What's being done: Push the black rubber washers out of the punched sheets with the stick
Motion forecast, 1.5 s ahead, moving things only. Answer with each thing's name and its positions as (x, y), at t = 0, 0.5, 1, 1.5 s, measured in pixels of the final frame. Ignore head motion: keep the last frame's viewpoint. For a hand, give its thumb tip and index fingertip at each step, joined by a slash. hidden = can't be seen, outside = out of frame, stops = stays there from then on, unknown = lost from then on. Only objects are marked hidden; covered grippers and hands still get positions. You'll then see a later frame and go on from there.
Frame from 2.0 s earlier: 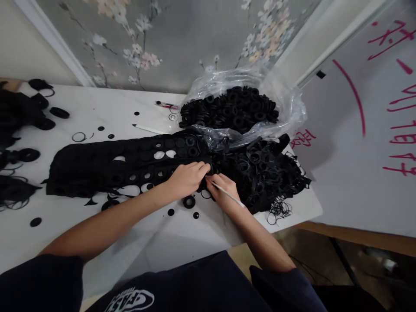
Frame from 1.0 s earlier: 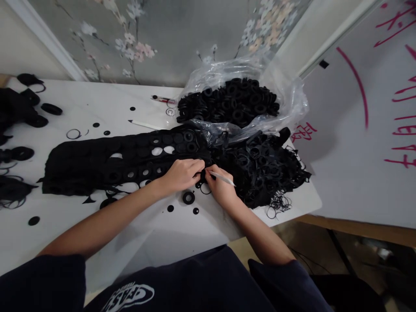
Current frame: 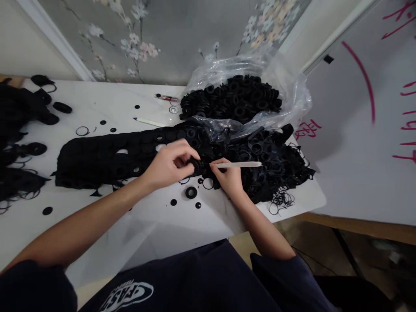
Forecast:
white stick: (238, 165) (256, 177) (230, 221) (228, 210)
stack of black rubber washers: (194, 165) (191, 195) (192, 183) (185, 182)
left hand: (189, 165)/(194, 164) (189, 195)/(195, 192) (187, 185)/(193, 174) (179, 179)/(186, 175)
right hand: (213, 165)/(211, 167) (221, 165)/(217, 161) (189, 202)/(195, 171) (181, 197)/(186, 187)

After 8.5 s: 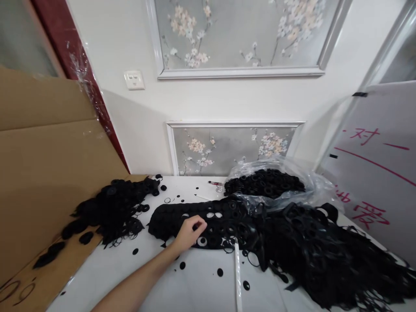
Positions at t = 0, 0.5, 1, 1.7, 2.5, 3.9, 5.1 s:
white stick: (238, 276) (238, 276) (248, 259) (263, 233) (263, 216) (266, 216) (250, 222)
punched black rubber sheet: (203, 221) (203, 221) (203, 221) (198, 217) (195, 215) stops
left hand: (205, 223)/(205, 230) (206, 225)/(207, 229) (208, 226)/(209, 230) (234, 229)/(232, 221) (233, 229)/(231, 221) (235, 229)/(234, 222) (235, 227)/(234, 222)

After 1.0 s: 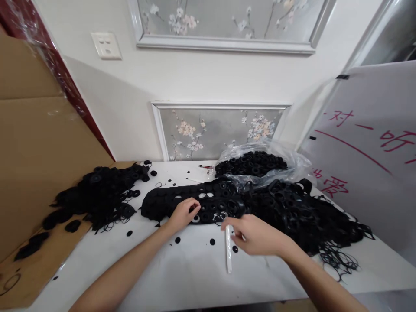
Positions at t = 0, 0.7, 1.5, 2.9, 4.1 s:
white stick: (236, 231) (250, 207) (249, 193) (252, 193) (238, 200)
left hand: (200, 206)/(200, 210) (224, 207)/(222, 200) stops

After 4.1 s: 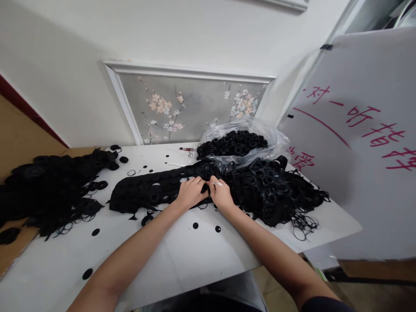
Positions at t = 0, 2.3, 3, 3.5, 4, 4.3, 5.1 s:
white stick: (220, 183) hidden hidden (231, 173) (233, 174) (232, 175) (221, 187)
punched black rubber sheet: (162, 188) (169, 194) (171, 191) (162, 189) stops

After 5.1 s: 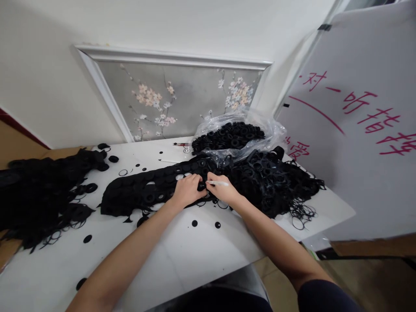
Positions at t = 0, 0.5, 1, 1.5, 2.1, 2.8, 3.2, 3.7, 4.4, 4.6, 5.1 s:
white stick: (218, 183) (213, 193) (243, 167) (222, 187) (217, 191) (217, 206) (212, 218) (218, 204) (219, 192) (203, 194) (198, 194)
black rubber washer: hidden hidden hidden hidden hidden hidden (189, 202) (181, 217) (169, 241) stops
left hand: (203, 188)/(201, 183) (204, 189)/(201, 183) (197, 198)/(199, 182) (183, 208)/(183, 201) (185, 205)/(185, 200) (185, 202)/(187, 201) (185, 200)/(182, 205) unknown
right hand: (209, 183)/(208, 185) (207, 186)/(205, 187) (217, 169)/(223, 172) (195, 194)/(199, 200) (191, 196)/(199, 201) (194, 200)/(197, 205) (194, 201)/(196, 208) (200, 196)/(201, 201) (189, 194)/(195, 199) (176, 201)/(182, 206) (172, 209)/(179, 213)

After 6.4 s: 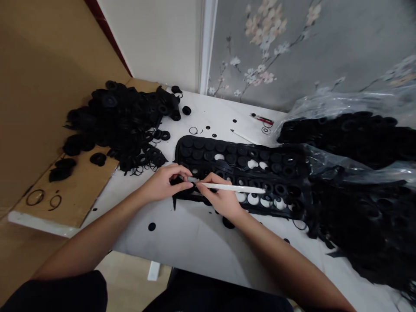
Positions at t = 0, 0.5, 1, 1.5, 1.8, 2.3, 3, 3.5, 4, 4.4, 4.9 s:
white stick: (231, 187) (236, 189) (235, 196) (218, 222) (223, 209) (240, 185) (240, 183) (237, 177) (232, 176) (234, 175) (231, 191)
black rubber washer: hidden hidden hidden (186, 182) (184, 182) (197, 183) (215, 232) (214, 220) stops
left hand: (191, 184)/(191, 177) (190, 183)/(192, 172) (192, 183)/(193, 174) (192, 187)/(193, 185) (191, 186)/(195, 182) (195, 179)/(198, 182) (212, 232)/(218, 242) (187, 184)/(174, 186) (189, 182)/(178, 179) (189, 182)/(182, 176) (194, 183)/(180, 180)
right hand: (200, 185)/(202, 189) (201, 183)/(204, 186) (202, 183)/(202, 187) (203, 186)/(200, 195) (207, 181)/(203, 189) (208, 178)/(208, 183) (208, 178)/(211, 185) (202, 177)/(208, 181) (197, 179)/(204, 183) (202, 176)/(205, 180) (202, 180)/(204, 187)

